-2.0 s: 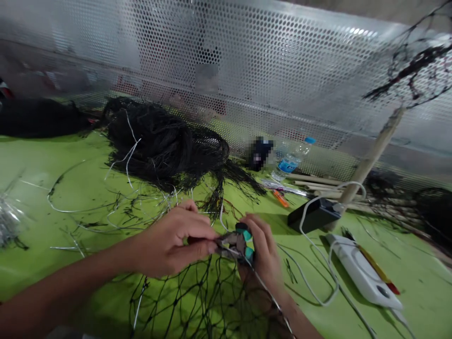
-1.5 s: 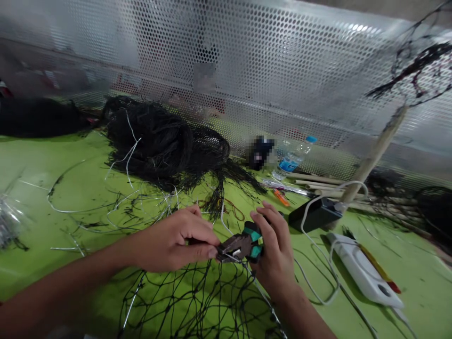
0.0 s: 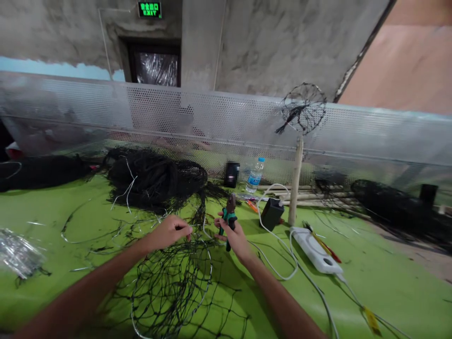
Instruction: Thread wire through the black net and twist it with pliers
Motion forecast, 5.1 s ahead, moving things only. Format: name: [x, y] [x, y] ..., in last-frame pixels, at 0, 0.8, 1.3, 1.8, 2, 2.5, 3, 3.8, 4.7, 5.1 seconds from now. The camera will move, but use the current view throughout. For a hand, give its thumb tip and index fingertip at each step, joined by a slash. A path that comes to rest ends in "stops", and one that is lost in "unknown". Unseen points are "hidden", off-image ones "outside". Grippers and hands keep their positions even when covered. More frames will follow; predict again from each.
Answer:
green and black pliers: [230, 215] [224, 225] [221, 233] [218, 239] stops
black net on wire hoop: hidden [192, 289] [195, 283] [188, 280] [186, 281] [186, 288] [190, 277] [198, 273] [196, 274] [188, 275]
right hand: [220, 219]/[218, 215] [223, 231]/[219, 216] [227, 236]/[218, 214] [226, 240]/[215, 216] [227, 240]/[215, 216] [226, 240]/[214, 219] [229, 235]/[221, 221] [221, 236]/[217, 227] [221, 239]/[212, 221] [220, 229]/[213, 213]

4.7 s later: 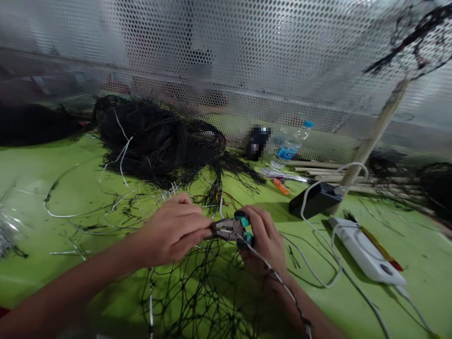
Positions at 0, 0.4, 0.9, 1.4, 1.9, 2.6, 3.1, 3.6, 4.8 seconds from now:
green and black pliers: [237, 230] [245, 235] [245, 232] [240, 235] [236, 236] [249, 222] [252, 214] [246, 213] [250, 235]
black net on wire hoop: [215, 292] [206, 310] [209, 307] [210, 304] [214, 294] [222, 294] [223, 286] [218, 296] [216, 301]
left hand: [209, 226]/[209, 231] [218, 246]/[203, 255] [218, 245]/[209, 251] [212, 238]/[213, 239] [205, 219]/[210, 223] [205, 226]/[216, 220] [206, 230]/[219, 227] [210, 234]/[216, 233] [213, 241]/[212, 244]
right hand: [247, 231]/[236, 208] [247, 220]/[244, 201] [251, 224]/[245, 202] [248, 227]/[240, 214] [245, 250]/[233, 228] [255, 225]/[247, 199] [253, 221]/[246, 199] [253, 223]/[244, 199] [260, 229]/[251, 204]

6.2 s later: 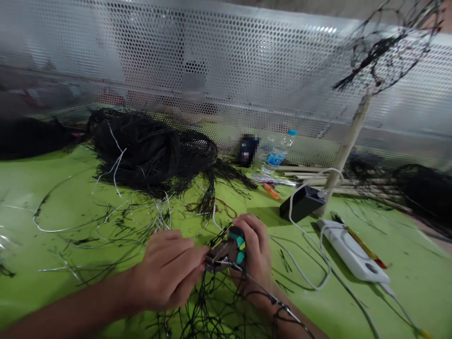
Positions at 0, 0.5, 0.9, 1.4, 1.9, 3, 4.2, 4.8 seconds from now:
green and black pliers: [233, 249] [224, 254] [228, 249] [233, 244] [239, 250] [234, 242] [237, 242] [233, 241]
black net on wire hoop: [222, 309] [229, 301] [225, 289] [219, 305] [203, 315] [206, 304] [208, 319] [217, 308]
left hand: [194, 258]/[207, 253] [195, 245]/[204, 246] [195, 239]/[202, 241] [199, 247]/[207, 248] [213, 271]/[197, 277] [207, 251]/[199, 257] [206, 251]/[202, 258] [199, 240]/[201, 240]
right hand: [236, 243]/[229, 221] [225, 262]/[218, 237] unknown

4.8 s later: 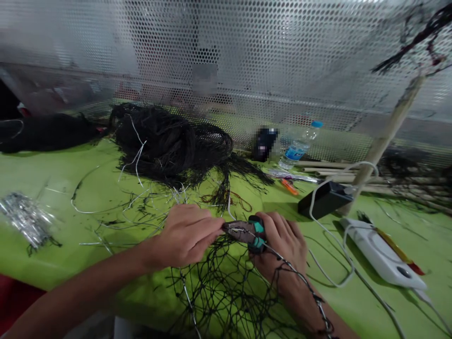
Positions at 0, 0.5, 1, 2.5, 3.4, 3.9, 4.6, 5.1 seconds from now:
green and black pliers: [250, 234] [239, 229] [240, 230] [253, 230] [236, 226] [238, 228] [245, 229] [252, 234]
black net on wire hoop: [237, 292] [237, 279] [237, 271] [236, 278] [226, 265] [235, 274] [238, 279] [234, 291]
left hand: [220, 228]/[222, 229] [214, 212]/[216, 212] [216, 215]/[219, 218] [218, 228]/[227, 222] [212, 208]/[214, 210] [213, 212]/[215, 215] [218, 230]/[223, 231] [224, 241]/[223, 248]
right hand: [259, 239]/[252, 219] [249, 240]/[241, 229] [247, 234]/[232, 213] [261, 238]/[254, 204] [236, 236]/[233, 221] [244, 246]/[237, 230] [255, 239]/[245, 212] [255, 230]/[248, 201]

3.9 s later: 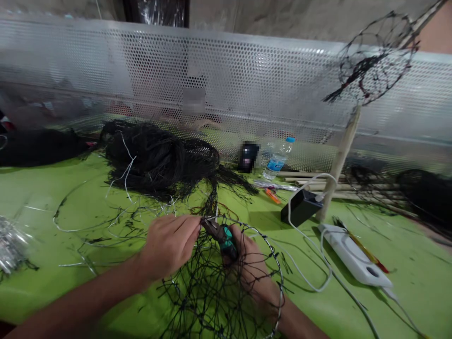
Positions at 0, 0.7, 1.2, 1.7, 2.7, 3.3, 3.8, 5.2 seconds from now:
green and black pliers: [224, 238] [230, 239] [235, 243] [237, 242] [223, 237] [219, 238] [218, 238] [228, 243]
black net on wire hoop: [219, 284] [221, 288] [216, 300] [215, 297] [215, 281] [212, 275] [212, 276] [212, 294]
left hand: [197, 223]/[200, 226] [201, 240]/[206, 240] [206, 250]/[206, 257] [204, 249]/[206, 254] [197, 225]/[198, 233] [194, 222]/[194, 231] [194, 222]/[194, 229] [199, 242]/[208, 241]
right hand: [230, 256]/[223, 240] [240, 248]/[229, 221] [238, 238]/[230, 211] [245, 236]/[235, 214] [229, 255]/[219, 236] [218, 253]/[213, 232] [222, 254]/[213, 228] [236, 253]/[225, 224]

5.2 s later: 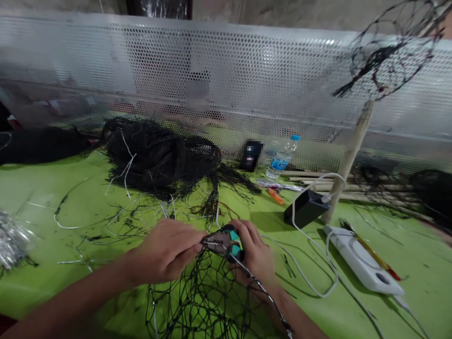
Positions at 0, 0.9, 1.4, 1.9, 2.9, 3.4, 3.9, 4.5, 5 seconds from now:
green and black pliers: [229, 243] [230, 243] [223, 244] [225, 245] [231, 248] [229, 243] [231, 243] [255, 212] [253, 212]
black net on wire hoop: [210, 297] [212, 296] [217, 285] [216, 280] [187, 316] [200, 292] [193, 311] [196, 310] [197, 314]
left hand: [197, 242]/[207, 242] [195, 241]/[203, 242] [191, 228]/[200, 224] [192, 224]/[199, 220] [200, 265]/[180, 273] [192, 230]/[189, 242] [202, 256]/[191, 262] [200, 257]/[204, 261] [199, 260]/[199, 268]
right hand: [237, 254]/[226, 224] [238, 252]/[229, 222] [231, 263]/[220, 240] unknown

